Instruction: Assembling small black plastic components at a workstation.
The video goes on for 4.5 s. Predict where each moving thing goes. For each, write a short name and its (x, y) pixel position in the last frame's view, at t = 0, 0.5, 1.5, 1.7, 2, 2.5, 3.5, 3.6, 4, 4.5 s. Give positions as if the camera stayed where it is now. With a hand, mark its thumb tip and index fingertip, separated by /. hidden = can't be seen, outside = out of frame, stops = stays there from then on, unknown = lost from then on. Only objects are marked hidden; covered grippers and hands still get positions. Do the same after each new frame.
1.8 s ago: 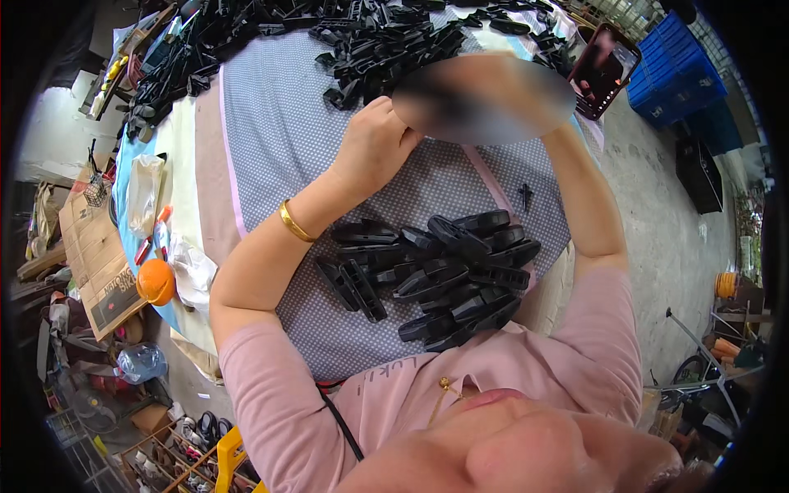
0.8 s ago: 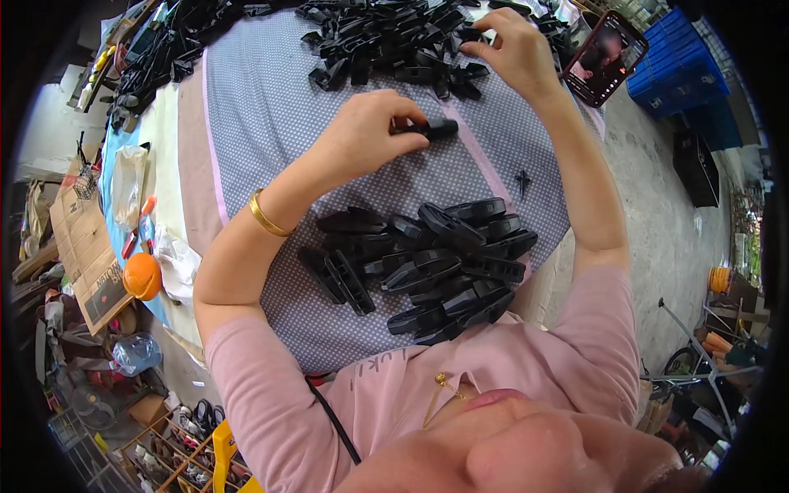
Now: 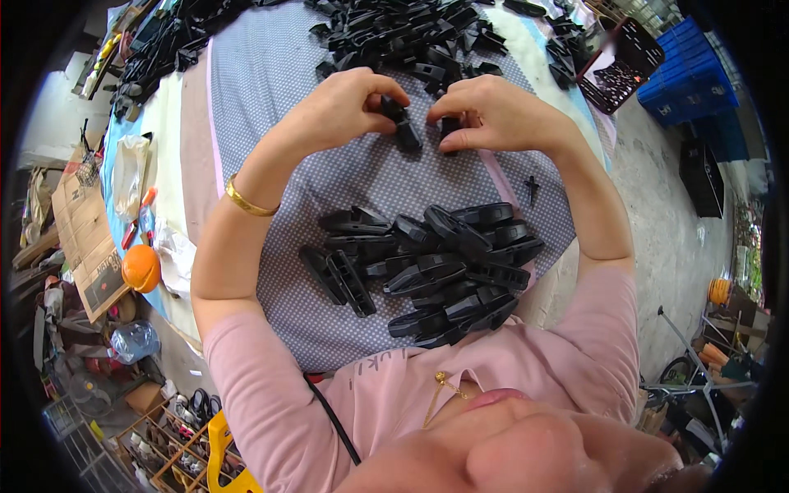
black plastic clip body: (401, 126) (411, 126) (399, 120) (391, 122) (417, 175) stops
black plastic clip body: hidden hidden hidden hidden hidden (351, 55) (416, 115) (417, 116) (418, 118) (445, 151)
small black plastic cap: (450, 128) (438, 119) (420, 117) hidden hidden hidden hidden hidden hidden hidden
small black plastic cap: hidden hidden hidden hidden (439, 78) (430, 74) (440, 111) (442, 112) (428, 116) hidden
left hand: (387, 129)/(397, 103) (400, 142)/(381, 123) (377, 131)/(370, 112) (380, 131)/(373, 112) (404, 122)/(396, 108) (356, 40)/(355, 35) (394, 125)/(390, 106) (392, 123)/(387, 107) (398, 125)/(396, 108) (421, 154)/(419, 137)
right hand: (444, 142)/(434, 117) (445, 126)/(432, 90) (429, 122)/(417, 103) (409, 127)/(397, 109) (421, 87)/(421, 60) (414, 87)/(407, 59) (455, 122)/(446, 103) (455, 123)/(451, 106) (442, 126)/(434, 109) (473, 18)/(464, 0)

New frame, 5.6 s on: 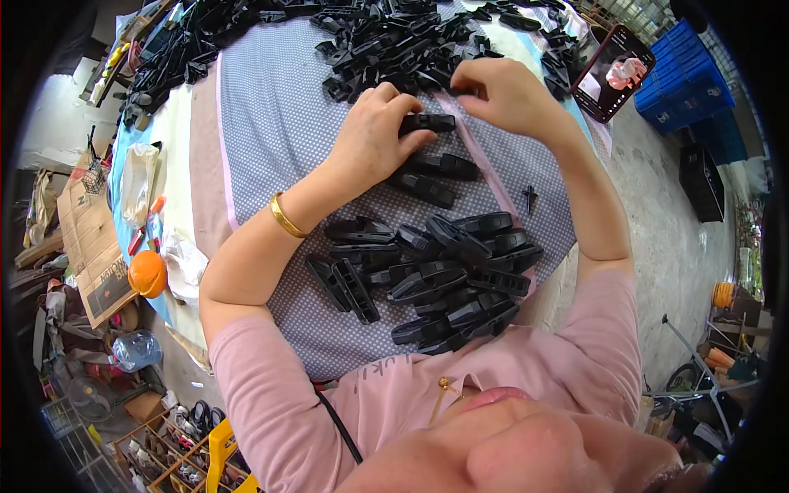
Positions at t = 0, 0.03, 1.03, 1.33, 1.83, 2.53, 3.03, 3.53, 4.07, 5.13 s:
black plastic clip body: (427, 122) (426, 122) (427, 119) (435, 129) (426, 172) stops
black plastic clip body: hidden hidden hidden hidden hidden (438, 106) (460, 127) (428, 113) (416, 116) (427, 150)
left hand: (427, 136)/(417, 109) (427, 135)/(415, 110) (414, 128)/(408, 109) (420, 136)/(412, 117) (431, 111)/(422, 106) (417, 114)/(426, 99) (466, 151)/(454, 118) (427, 126)/(430, 102) (408, 126)/(413, 103) (403, 150)/(402, 135)
right hand: (464, 105)/(460, 91) (462, 103)/(456, 90) (450, 120)/(442, 102) (431, 110)/(431, 104) (425, 41)/(427, 37) (471, 72)/(471, 63) (459, 98)/(456, 84) (452, 95)/(442, 79) (443, 88)/(433, 78) (433, 130)/(423, 114)

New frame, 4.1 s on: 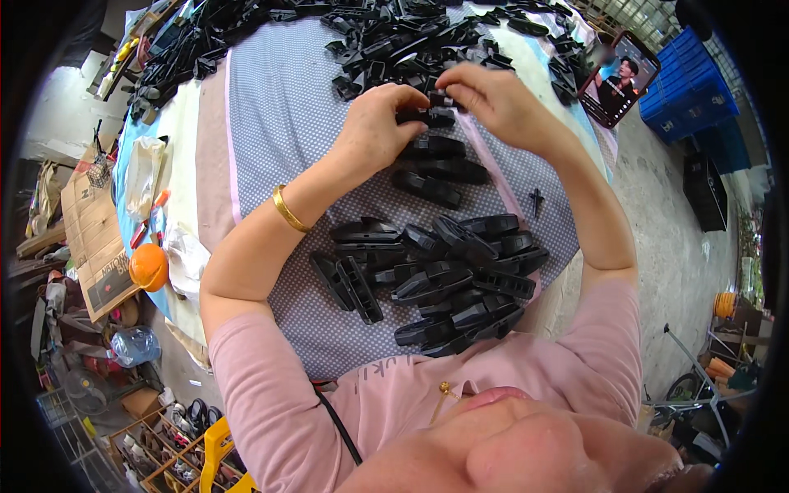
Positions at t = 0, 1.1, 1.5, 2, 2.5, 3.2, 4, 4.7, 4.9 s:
black plastic clip body: (425, 117) (436, 152) stops
black plastic clip body: hidden hidden (385, 46) (387, 40) (412, 123) (419, 127) (432, 138) stops
left hand: (417, 127)/(422, 105) (412, 151)/(411, 136) (384, 53)/(378, 41) (378, 45)/(372, 37) (398, 134)/(397, 121) (405, 140)/(401, 125) (413, 49)/(402, 43) (375, 135)/(375, 100) (374, 145)/(374, 107)
right hand: (453, 90)/(443, 80) (442, 132)/(433, 116) (438, 101)/(427, 82) (447, 82)/(449, 64) (442, 123)/(436, 104) (447, 128)/(443, 112) (437, 102)/(426, 90) (425, 114)/(421, 100) (431, 129)/(427, 118)

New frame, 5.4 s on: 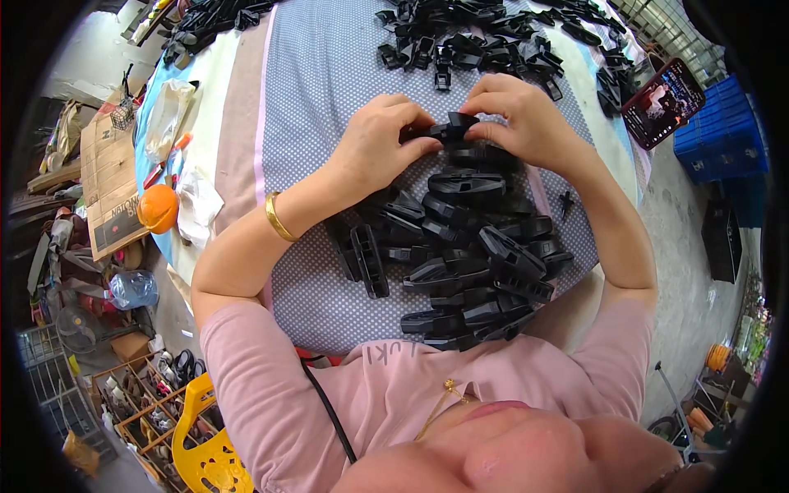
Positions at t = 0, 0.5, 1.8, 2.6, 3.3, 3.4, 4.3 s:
black plastic clip body: hidden hidden (448, 107) (458, 109) (458, 123) stops
left hand: (429, 145)/(427, 119) (435, 146)/(427, 131) (435, 113)/(438, 97) (439, 113)/(439, 99) (439, 18)/(434, 7) (441, 18)/(436, 8) (430, 104)/(436, 90)
right hand: (472, 132)/(465, 110) (465, 140)/(461, 121) (471, 116)/(465, 98) (481, 115)/(480, 98) (497, 76)/(501, 61) (496, 77)/(500, 62) (497, 84)/(498, 59)

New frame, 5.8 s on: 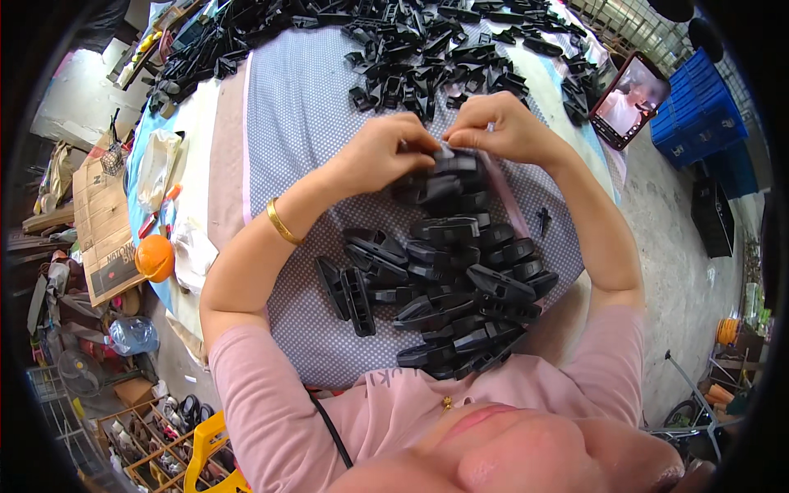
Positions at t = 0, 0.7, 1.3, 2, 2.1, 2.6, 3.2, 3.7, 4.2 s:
black plastic clip body: hidden hidden (406, 130) (402, 134) (408, 137) (405, 137) (408, 146) (433, 182) (433, 182)
small black plastic cap: hidden (495, 53) (463, 97) (422, 106) (427, 111) (437, 131) (423, 143) hidden hidden
left hand: (425, 163)/(430, 148) (473, 232)/(491, 223) (413, 134)/(410, 123) (393, 154)/(387, 136) (397, 153)/(391, 134) (383, 147)/(379, 129) (400, 159)/(392, 144) (362, 76)/(350, 67) (413, 5)/outside
right hand: (457, 132)/(446, 120) (494, 62)/(489, 43) (448, 121)/(446, 93) (423, 115)/(411, 97) (425, 123)/(413, 105) (447, 143)/(437, 123) (425, 151)/(419, 137) (397, 130)/(385, 101) (426, 90)/(437, 47)

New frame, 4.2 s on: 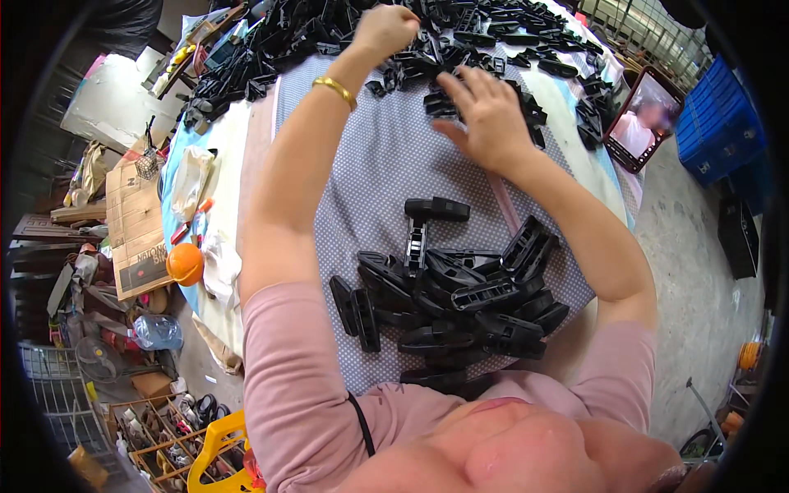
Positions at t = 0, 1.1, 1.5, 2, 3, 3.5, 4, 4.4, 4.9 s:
black plastic clip body: (438, 210) (438, 210) (438, 210) (438, 210) (438, 210) (438, 210) (438, 210) (438, 210) (441, 227)
black plastic clip body: hidden hidden hidden hidden hidden (383, 134) (381, 134) (396, 167) (391, 192)
bunch of black plastic parts: hidden (393, 138) (372, 106) (425, 85) (391, 149) (408, 112) (377, 116) stops
left hand: (429, 33)/(420, 26) (410, 95)/(408, 89) (561, 81)/(561, 57) (443, 33)/(436, 11) (376, 174)/(384, 109) (403, 154)/(380, 116) (379, 144)/(369, 124) (403, 186)/(399, 159) (379, 191)/(391, 173)
right hand: (440, 120)/(450, 77) (449, 100)/(461, 94) (416, 134)/(411, 93) (412, 149)/(420, 121) (421, 179)/(408, 141) (436, 148)/(424, 127) (447, 157)/(437, 144) (437, 159)/(427, 144) (440, 207)/(429, 192)

